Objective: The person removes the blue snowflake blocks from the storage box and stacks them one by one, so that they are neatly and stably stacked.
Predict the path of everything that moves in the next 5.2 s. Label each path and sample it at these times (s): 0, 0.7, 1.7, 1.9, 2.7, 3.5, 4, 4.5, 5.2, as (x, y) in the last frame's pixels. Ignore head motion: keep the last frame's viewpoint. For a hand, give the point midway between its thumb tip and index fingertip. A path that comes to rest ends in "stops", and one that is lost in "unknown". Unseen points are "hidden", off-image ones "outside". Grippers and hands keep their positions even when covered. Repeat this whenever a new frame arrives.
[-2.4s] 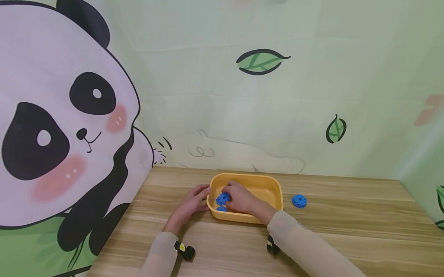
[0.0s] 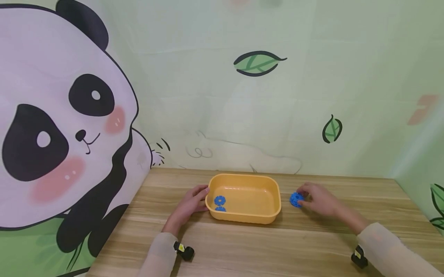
blue snowflake block: (220, 209) (220, 209) (220, 209) (220, 209) (222, 206) (223, 201) (222, 203) (246, 190) (294, 187)
right hand: (288, 193) (285, 186) (224, 201) (221, 202) (219, 200) (220, 198) (219, 199) (243, 187) (284, 184)

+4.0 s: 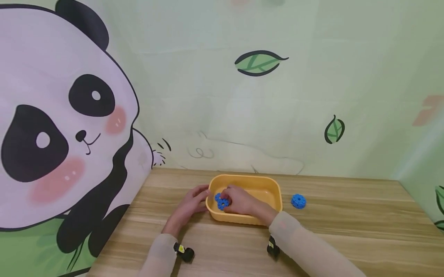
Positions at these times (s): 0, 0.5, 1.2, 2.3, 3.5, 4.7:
blue snowflake block: (223, 204) (247, 191) (295, 188) (300, 198) (299, 198) hidden
right hand: (220, 200) (243, 188) (286, 185) (291, 193) (288, 196) (233, 175)

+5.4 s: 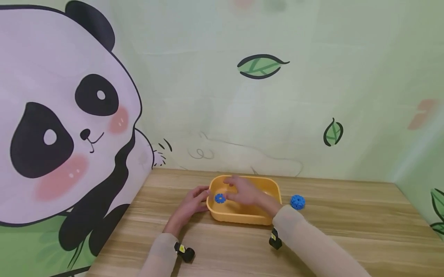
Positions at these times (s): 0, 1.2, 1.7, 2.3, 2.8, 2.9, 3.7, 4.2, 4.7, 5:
blue snowflake block: (220, 199) (220, 199) (220, 199) (221, 200) (223, 201) (223, 201) (240, 192) (265, 183) (289, 179) (295, 175)
right hand: (221, 184) (221, 190) (218, 193) (218, 196) (219, 196) (219, 196) (235, 188) (257, 180) (279, 177) (285, 174)

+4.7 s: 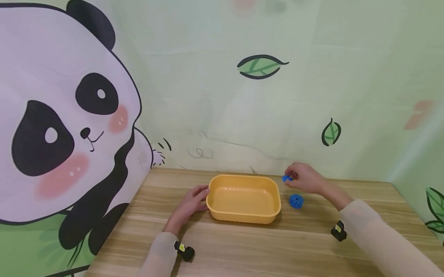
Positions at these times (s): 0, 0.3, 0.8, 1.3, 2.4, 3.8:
blue snowflake block: (288, 178) (294, 175) (301, 177) (303, 178) (301, 186) (298, 198)
right hand: (278, 176) (283, 174) (290, 176) (291, 177) (290, 182) (287, 192)

